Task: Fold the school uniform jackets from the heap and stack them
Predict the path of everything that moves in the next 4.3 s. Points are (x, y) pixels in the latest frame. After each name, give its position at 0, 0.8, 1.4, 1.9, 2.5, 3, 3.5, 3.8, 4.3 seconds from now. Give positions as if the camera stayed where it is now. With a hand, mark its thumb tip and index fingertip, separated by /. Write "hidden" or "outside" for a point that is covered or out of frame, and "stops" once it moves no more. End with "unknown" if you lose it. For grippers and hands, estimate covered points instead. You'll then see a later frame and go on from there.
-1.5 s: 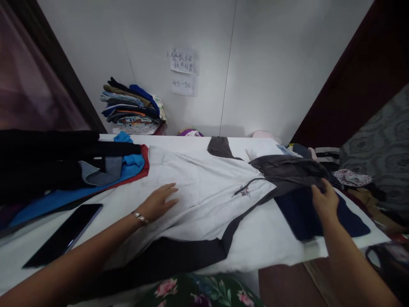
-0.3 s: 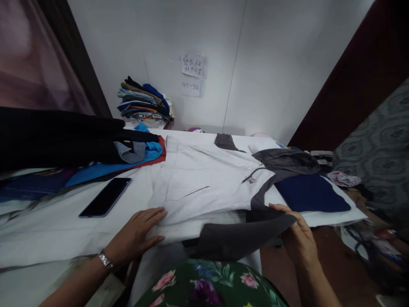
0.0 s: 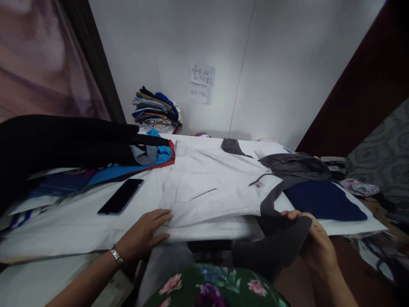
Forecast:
white and dark gray hooded jacket: (217, 189) (212, 190) (214, 178) (210, 174) (213, 177) (212, 179) (214, 179) (220, 171) (222, 169)
left hand: (166, 233)/(172, 216) (147, 219)/(158, 216) unknown

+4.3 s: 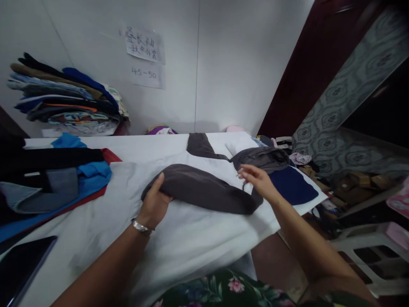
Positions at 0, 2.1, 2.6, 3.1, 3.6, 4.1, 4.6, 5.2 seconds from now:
white and dark gray hooded jacket: (192, 192) (188, 189) (185, 196) (184, 199) (186, 195) (181, 196) (180, 195) (186, 196)
right hand: (243, 175)/(240, 168) (244, 198)/(244, 196) (243, 199)/(243, 193) (246, 197)/(241, 191) (223, 201)/(221, 189) (205, 206)/(201, 189) (205, 209)/(200, 193) (211, 146)/(210, 147)

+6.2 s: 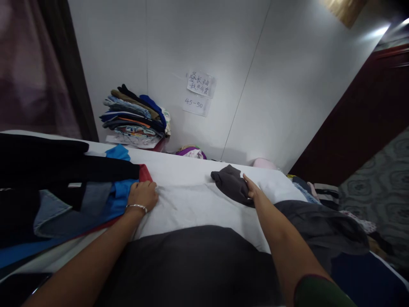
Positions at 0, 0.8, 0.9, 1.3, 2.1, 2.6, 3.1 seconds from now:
white and dark gray hooded jacket: (204, 243) (210, 258) (209, 266) (208, 275) (221, 300) (225, 295) (230, 306)
left hand: (155, 192)/(155, 189) (149, 184)/(148, 185) (138, 200)/(138, 200) (108, 282)/(122, 277) (166, 264)/(170, 239) (215, 295)/(234, 285) outside
right hand: (241, 177)/(236, 180) (285, 186)/(286, 176) (296, 198)/(297, 187) (311, 268)/(302, 254) (297, 259)/(292, 257) outside (280, 249)/(259, 235)

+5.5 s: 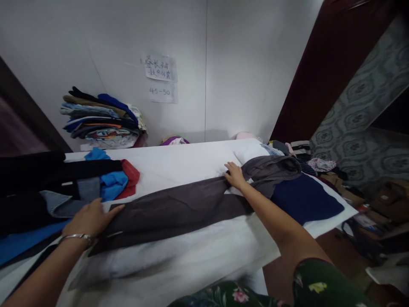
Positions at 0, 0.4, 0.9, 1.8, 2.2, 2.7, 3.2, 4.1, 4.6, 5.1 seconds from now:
white and dark gray hooded jacket: (185, 209) (185, 209) (185, 208) (185, 213) (183, 217) (182, 219) (180, 218) (184, 220) (185, 212) (188, 208)
left hand: (127, 200)/(109, 198) (151, 221)/(159, 212) (142, 224)/(158, 210) (142, 210)/(136, 205) (110, 216)/(105, 218) (90, 225)/(91, 228) (108, 258)/(99, 267) (131, 227)/(127, 219) (153, 222)/(152, 210) (148, 227)/(157, 217)
right hand: (223, 174)/(222, 166) (205, 194)/(206, 185) (208, 200)/(208, 187) (214, 199)/(215, 190) (214, 206)/(212, 193) (213, 211)/(208, 198) (209, 222)/(202, 210) (206, 217)/(201, 206) (205, 218)/(200, 204) (243, 191)/(240, 186)

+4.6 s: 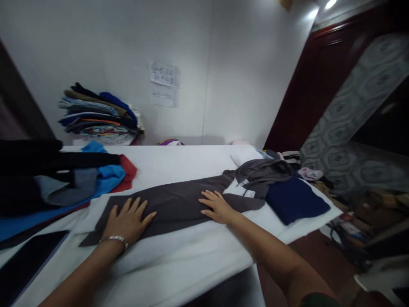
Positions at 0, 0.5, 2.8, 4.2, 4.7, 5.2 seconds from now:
white and dark gray hooded jacket: (182, 207) (185, 205) (193, 204) (184, 207) (180, 206) (180, 207)
left hand: (150, 216)/(148, 205) (143, 222)/(153, 214) unknown
right hand: (202, 213)/(198, 201) (240, 190)/(237, 186) (262, 164)/(262, 160) (219, 175)/(217, 174) (201, 207)/(197, 204) (206, 186)/(205, 176)

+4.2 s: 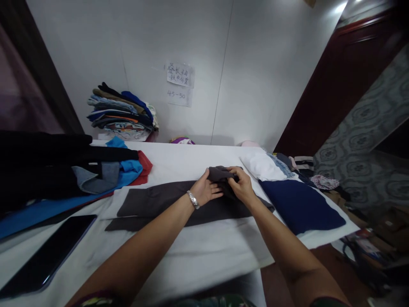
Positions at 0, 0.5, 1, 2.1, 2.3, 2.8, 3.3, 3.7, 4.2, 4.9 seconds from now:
white and dark gray hooded jacket: (195, 205) (191, 203) (191, 204) (188, 202) (187, 201) (188, 206) (189, 203) (188, 203) (188, 198) (193, 199)
left hand: (209, 169)/(222, 178) (204, 177)/(204, 177) (195, 187)/(196, 183) unknown
right hand: (230, 177)/(228, 176) (211, 206)/(207, 203) (215, 186)/(215, 176) (240, 174)/(238, 173) (261, 185)/(258, 184) (267, 213)/(263, 201) (265, 213)/(262, 203) (264, 217)/(255, 214) (246, 184)/(247, 182) (249, 189)/(247, 185)

